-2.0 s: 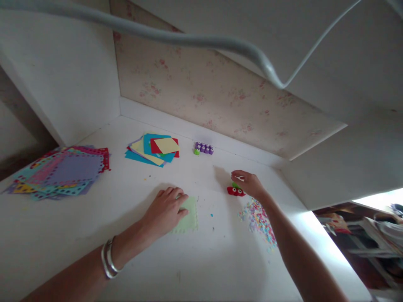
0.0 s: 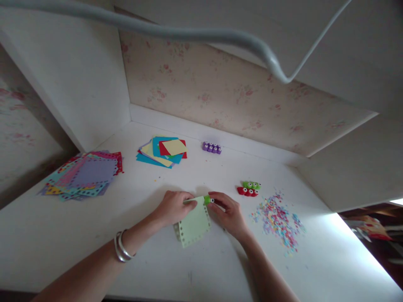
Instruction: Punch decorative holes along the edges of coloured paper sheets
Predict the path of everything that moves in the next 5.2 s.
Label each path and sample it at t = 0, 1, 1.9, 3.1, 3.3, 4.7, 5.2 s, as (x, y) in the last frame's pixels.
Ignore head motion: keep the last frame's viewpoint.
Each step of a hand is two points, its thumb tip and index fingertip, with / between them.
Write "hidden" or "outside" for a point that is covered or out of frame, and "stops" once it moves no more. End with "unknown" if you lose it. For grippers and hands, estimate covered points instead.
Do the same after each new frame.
light green paper sheet: (193, 221) (192, 224) (198, 229) (198, 225) (198, 224) (198, 215) (197, 218)
green craft punch: (207, 200) (205, 203) (203, 204) (203, 207) (203, 208) (208, 208) (223, 207)
left hand: (196, 202)/(196, 204) (196, 202)/(193, 209) (200, 216)/(199, 204) (197, 215)/(203, 205) (196, 213)/(202, 203) (200, 222)/(203, 204) (197, 210)/(198, 196)
right hand: (210, 205)/(208, 198) (208, 207)/(205, 201) (211, 207)/(204, 202) (210, 211)/(204, 209) (210, 211)/(205, 208) (214, 211)/(211, 207) (226, 209)/(225, 203)

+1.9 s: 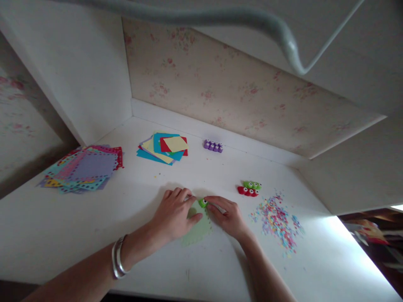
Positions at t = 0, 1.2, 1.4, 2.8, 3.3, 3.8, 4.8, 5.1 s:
light green paper sheet: (197, 226) (197, 223) (197, 222) (197, 213) (196, 216) (195, 214) (193, 211) (191, 208)
green craft punch: (203, 202) (203, 205) (203, 206) (208, 207) (223, 206) (244, 180) (240, 183) (240, 183)
purple craft punch: (220, 149) (220, 149) (220, 149) (220, 149) (220, 149) (220, 149) (221, 156) (214, 182)
left hand: (200, 214)/(198, 202) (196, 213)/(202, 203) (196, 211)/(201, 201) (199, 220)/(203, 202) (197, 208)/(198, 194) (192, 204)/(195, 194) (190, 203)/(194, 197) (194, 198)/(195, 198)
right hand: (211, 206)/(205, 200) (210, 210)/(204, 207) (210, 210)/(204, 206) (214, 210)/(211, 205) (226, 208)/(225, 202) (249, 181)/(244, 177) (222, 157)/(220, 156) (216, 186)/(215, 178)

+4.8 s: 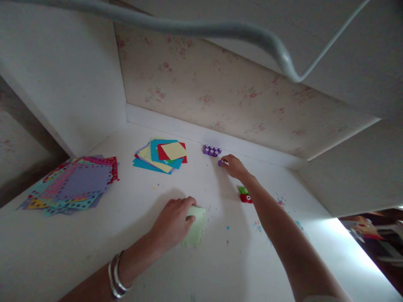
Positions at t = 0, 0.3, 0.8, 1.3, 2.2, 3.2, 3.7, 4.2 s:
light green paper sheet: (195, 226) (194, 223) (196, 227) (195, 229) (202, 237) (204, 232) stops
purple craft punch: (222, 163) (216, 193) (215, 207) (216, 208) (210, 215) (207, 213) (208, 215) (219, 214)
left hand: (192, 217)/(196, 210) (197, 212)/(197, 212) (202, 216)/(201, 212) (201, 217)/(202, 211) (199, 221)/(201, 206) (204, 237)/(205, 220) (204, 237)/(205, 221) (201, 234)/(202, 220)
right hand: (222, 163)/(220, 162) (219, 196)/(217, 188) (217, 211)/(215, 201) (217, 212)/(214, 202) (212, 220)/(207, 209) (214, 217)/(207, 212) (215, 214)/(207, 213) (223, 214)/(220, 204)

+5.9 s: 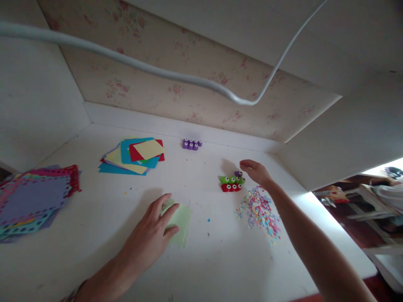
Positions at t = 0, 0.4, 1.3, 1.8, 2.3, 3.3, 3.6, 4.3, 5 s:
light green paper sheet: (179, 223) (179, 220) (178, 213) (177, 211) (180, 210) (173, 209) (172, 204) (174, 194) (177, 198)
purple craft punch: (196, 147) (196, 147) (200, 154) (203, 186) (219, 184) (202, 185) (195, 200) (190, 209) (185, 214)
left hand: (174, 223)/(179, 207) (175, 221)/(177, 206) (177, 220)/(176, 205) (174, 219)/(169, 202) (173, 209)/(168, 195) (163, 211)/(168, 193) (167, 208)/(162, 182) (174, 199)/(172, 199) (176, 204)/(173, 201)
right hand: (242, 167)/(239, 165) (216, 158)/(212, 154) (201, 154)/(196, 152) (209, 180)/(208, 179) (227, 180)/(223, 179) (207, 185)/(209, 177) (195, 206)/(197, 197) (192, 214)/(191, 207) (188, 220)/(183, 212)

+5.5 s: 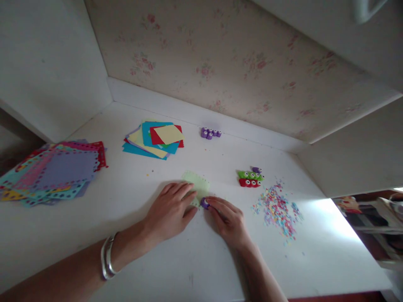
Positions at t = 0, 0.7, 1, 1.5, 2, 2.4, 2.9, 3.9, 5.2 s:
light green paper sheet: (196, 188) (197, 188) (196, 189) (196, 190) (198, 188) (197, 188) (196, 188) (187, 194) (190, 188)
purple craft punch: (205, 203) (201, 205) (203, 204) (220, 204) (257, 168) (254, 167) stops
purple craft punch: (210, 136) (210, 136) (210, 136) (210, 136) (210, 136) (210, 136) (210, 136) (211, 188) (201, 196)
left hand: (195, 207)/(200, 195) (195, 208)/(200, 198) (194, 208)/(200, 199) (194, 207)/(198, 198) (194, 207)/(199, 197) (194, 206)/(200, 196) (194, 206)/(199, 197) (185, 192)/(185, 168) (190, 188)/(189, 186)
right hand: (213, 210)/(205, 202) (208, 214)/(196, 202) (209, 210)/(203, 201) (222, 208)/(219, 202) (261, 170)/(257, 166) (258, 167)/(252, 165) (224, 146)/(219, 140) (212, 194)/(212, 187) (202, 202)/(199, 193)

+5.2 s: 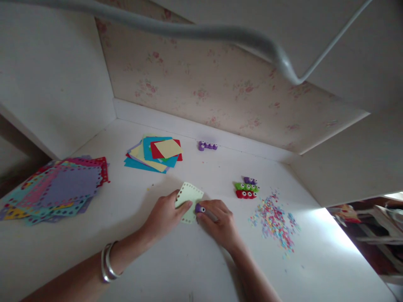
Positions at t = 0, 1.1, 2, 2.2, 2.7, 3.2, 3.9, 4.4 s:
purple craft punch: (200, 209) (193, 214) (192, 217) (200, 214) (219, 208) (244, 179) hidden hidden
purple craft punch: (201, 147) (201, 147) (201, 147) (201, 147) (201, 147) (201, 147) (201, 147) (204, 156)
left hand: (189, 201)/(188, 199) (188, 211)/(191, 202) (188, 212)/(192, 202) (188, 212)/(192, 202) (188, 211)/(192, 202) (188, 211)/(193, 201) (188, 211)/(191, 200) (185, 207)/(186, 191)
right hand: (201, 215)/(198, 206) (202, 220)/(197, 213) (198, 218)/(193, 214) (206, 216)/(202, 210) (223, 211)/(221, 206) (248, 177)/(246, 175) (216, 159)/(211, 153) (205, 157)/(202, 156)

